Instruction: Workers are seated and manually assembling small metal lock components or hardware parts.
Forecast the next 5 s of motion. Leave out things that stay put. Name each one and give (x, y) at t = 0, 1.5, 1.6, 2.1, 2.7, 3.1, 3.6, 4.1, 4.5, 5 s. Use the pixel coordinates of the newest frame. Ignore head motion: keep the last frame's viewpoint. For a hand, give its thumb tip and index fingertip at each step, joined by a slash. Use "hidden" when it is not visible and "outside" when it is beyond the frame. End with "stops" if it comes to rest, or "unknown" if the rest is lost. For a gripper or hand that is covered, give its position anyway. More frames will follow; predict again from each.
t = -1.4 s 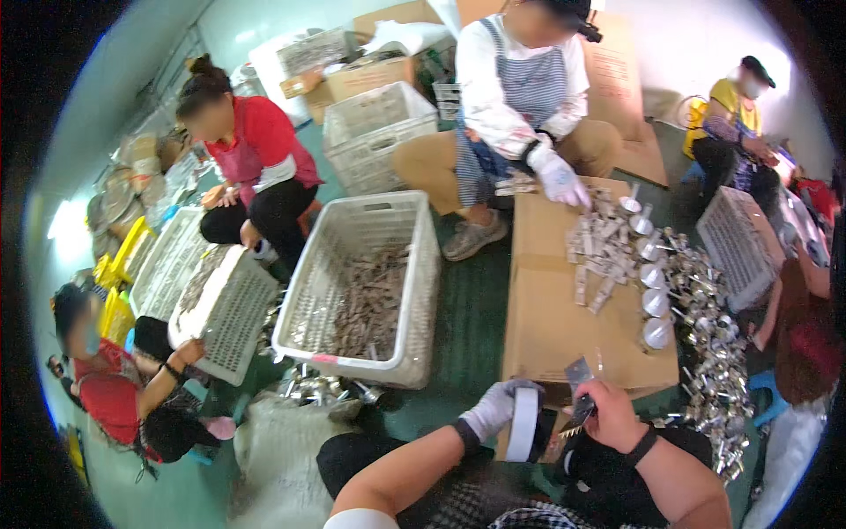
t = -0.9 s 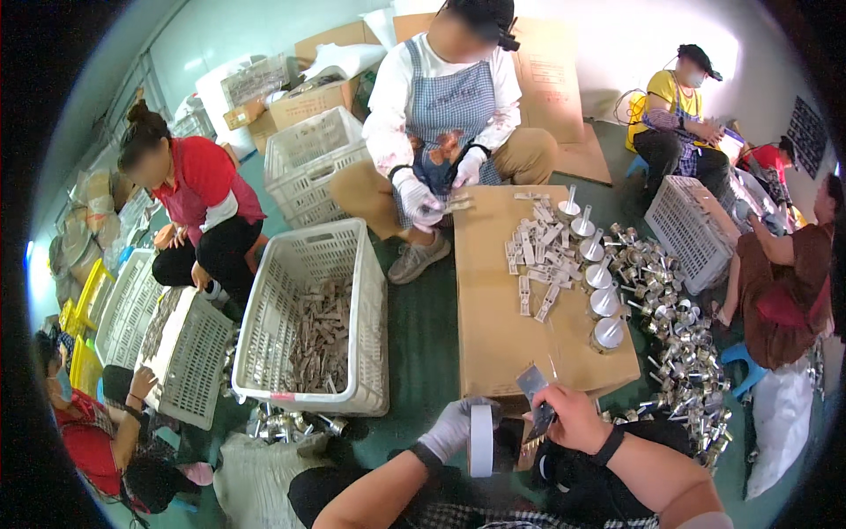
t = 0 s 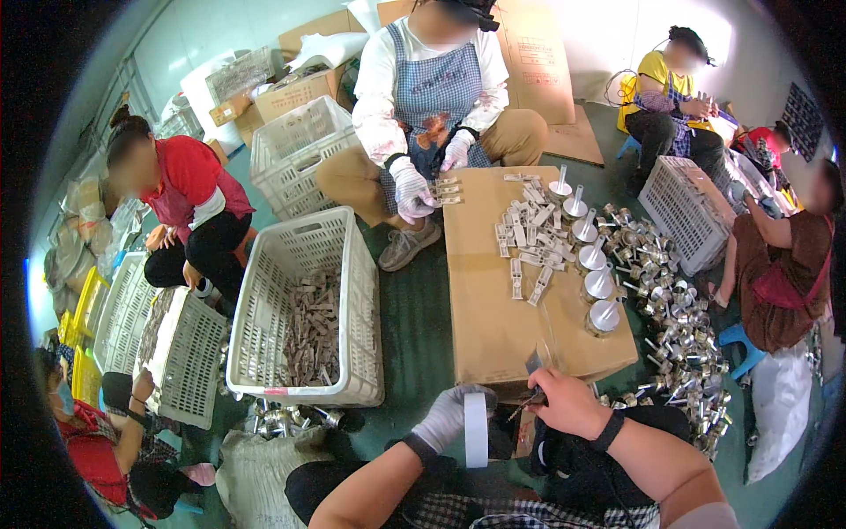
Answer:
right hand: (533, 410)/(539, 388) (542, 411)/(538, 394) (543, 411)/(539, 392) (540, 407)/(540, 390) (525, 406)/(544, 375) (536, 399)/(549, 371) (533, 402)/(546, 375) (534, 401)/(543, 375) (539, 394)/(547, 375) (543, 394)/(547, 373)

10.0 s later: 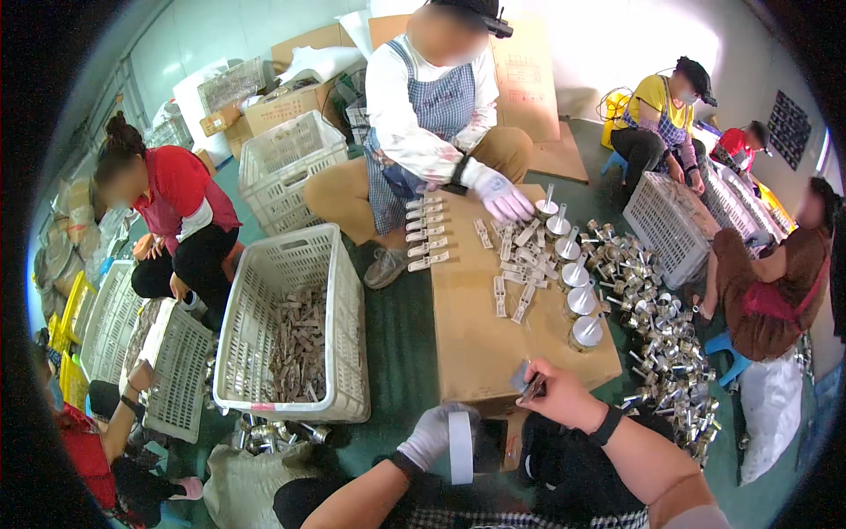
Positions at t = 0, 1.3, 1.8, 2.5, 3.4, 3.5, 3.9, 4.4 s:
serrated metal tape cutter: (529, 382) (505, 425) (490, 448) (488, 452) (491, 450) (489, 451) (542, 416) (548, 393)
left hand: (461, 417)/(473, 416) (468, 423)/(472, 415) (472, 419)/(473, 412) (461, 412)/(471, 408) (468, 420)/(478, 416) (470, 425)/(474, 412) (462, 414)/(471, 406) (477, 432)/(477, 416)
right hand: (522, 403)/(533, 382) (496, 442)/(499, 430) (466, 474)/(485, 448) (466, 475)/(488, 458) (469, 473)/(488, 458) (467, 474)/(486, 459) (511, 448)/(538, 427) (547, 414)/(550, 390)

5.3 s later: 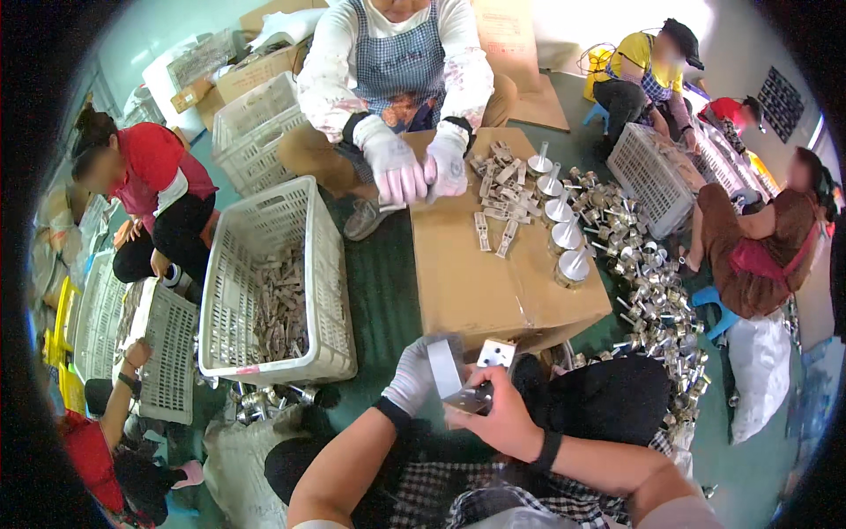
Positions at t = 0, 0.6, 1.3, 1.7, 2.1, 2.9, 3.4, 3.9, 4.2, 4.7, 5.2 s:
white tape roll: (446, 376) (451, 394) (452, 395) (462, 397) (455, 397) (453, 399) (455, 400) (455, 402) (460, 404) (470, 422) (479, 422)
serrated metal tape cutter: (481, 382) (483, 415) (481, 420) (491, 422) (576, 337) (571, 328) (560, 338) (480, 386) (482, 396) (509, 369) (456, 368)
left hand: (439, 345)/(451, 343) (460, 367)/(467, 361) (449, 353)/(461, 352) (465, 372)/(470, 363) (459, 373)/(465, 364) (463, 383)/(463, 366) (465, 385)/(465, 368) (462, 385)/(465, 367) (454, 371)/(466, 368) (463, 390)/(472, 385) (482, 399)/(485, 384)
right hand: (458, 416)/(480, 386) (461, 447)/(485, 426) (461, 443)/(481, 430) (469, 449)/(490, 434) (555, 364)/(577, 348) (551, 346)/(569, 333) (553, 353)/(560, 338) (455, 420)/(475, 391) (452, 423)/(480, 399) (491, 408)/(518, 368) (506, 396)/(486, 372)

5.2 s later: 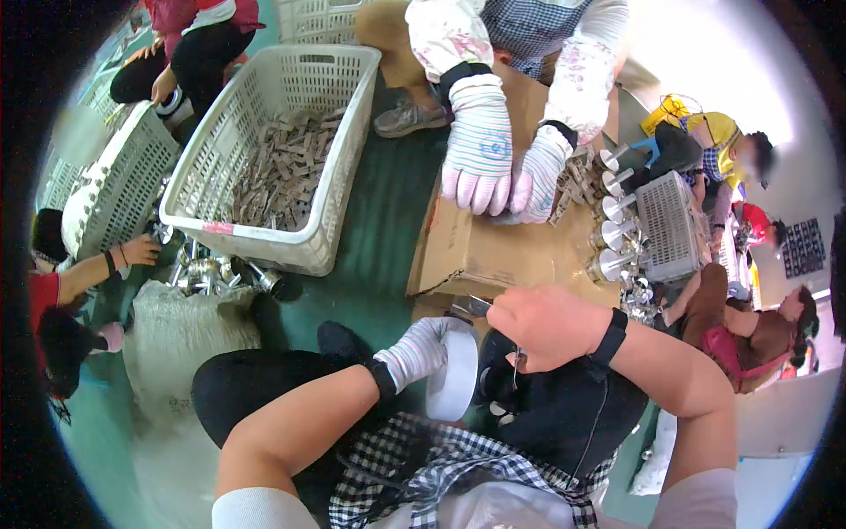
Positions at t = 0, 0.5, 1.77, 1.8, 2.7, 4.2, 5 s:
white tape roll: (452, 373) (452, 372) (496, 202) (492, 201) (484, 209) (499, 220) (486, 190)
serrated metal tape cutter: (476, 309) (463, 304) (570, 243) (567, 240) (540, 229) (550, 236) (529, 206)
left hand: (464, 350)/(473, 337) (455, 355)/(471, 343) (512, 169)/(520, 173) (514, 165)/(520, 171) (501, 171)/(513, 172) (514, 172)/(525, 180) (498, 150)/(510, 156)
right hand: (516, 359)/(509, 326) (501, 332)/(493, 319) (534, 273)/(565, 233) (528, 269)/(562, 229) (498, 252)/(529, 232) (506, 259)/(538, 235) (494, 223)/(526, 207)

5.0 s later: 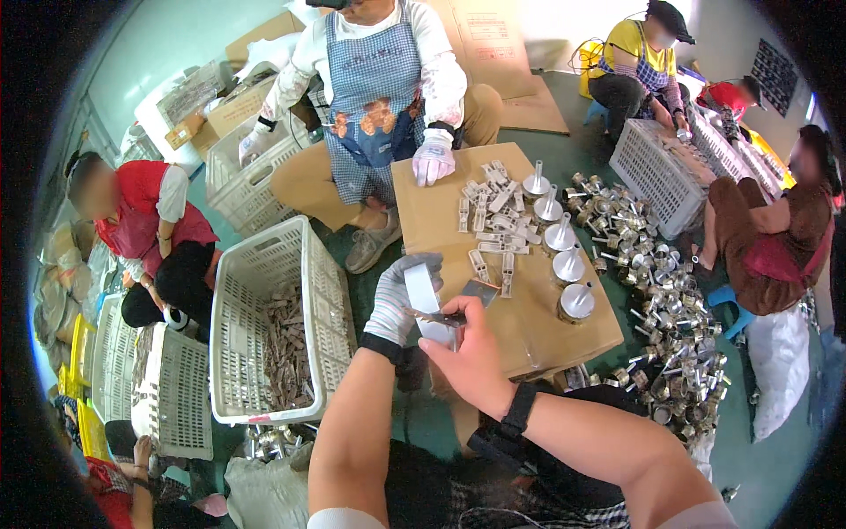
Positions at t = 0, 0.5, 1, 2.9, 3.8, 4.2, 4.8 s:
white tape roll: (427, 305) (431, 303) (430, 304) (433, 304) (448, 306) (447, 309) (431, 314)
left hand: (417, 265)/(431, 262) (419, 267)/(431, 261) (421, 266)/(435, 261) (425, 265)/(441, 261) (436, 267)/(450, 259) (430, 267)/(447, 262) (422, 276)/(440, 273)
right hand: (430, 345)/(451, 315) (435, 340)/(455, 310) (440, 336)/(456, 309) (440, 337)/(459, 310) (451, 338)/(465, 307) (448, 340)/(464, 308) (437, 344)/(453, 313)

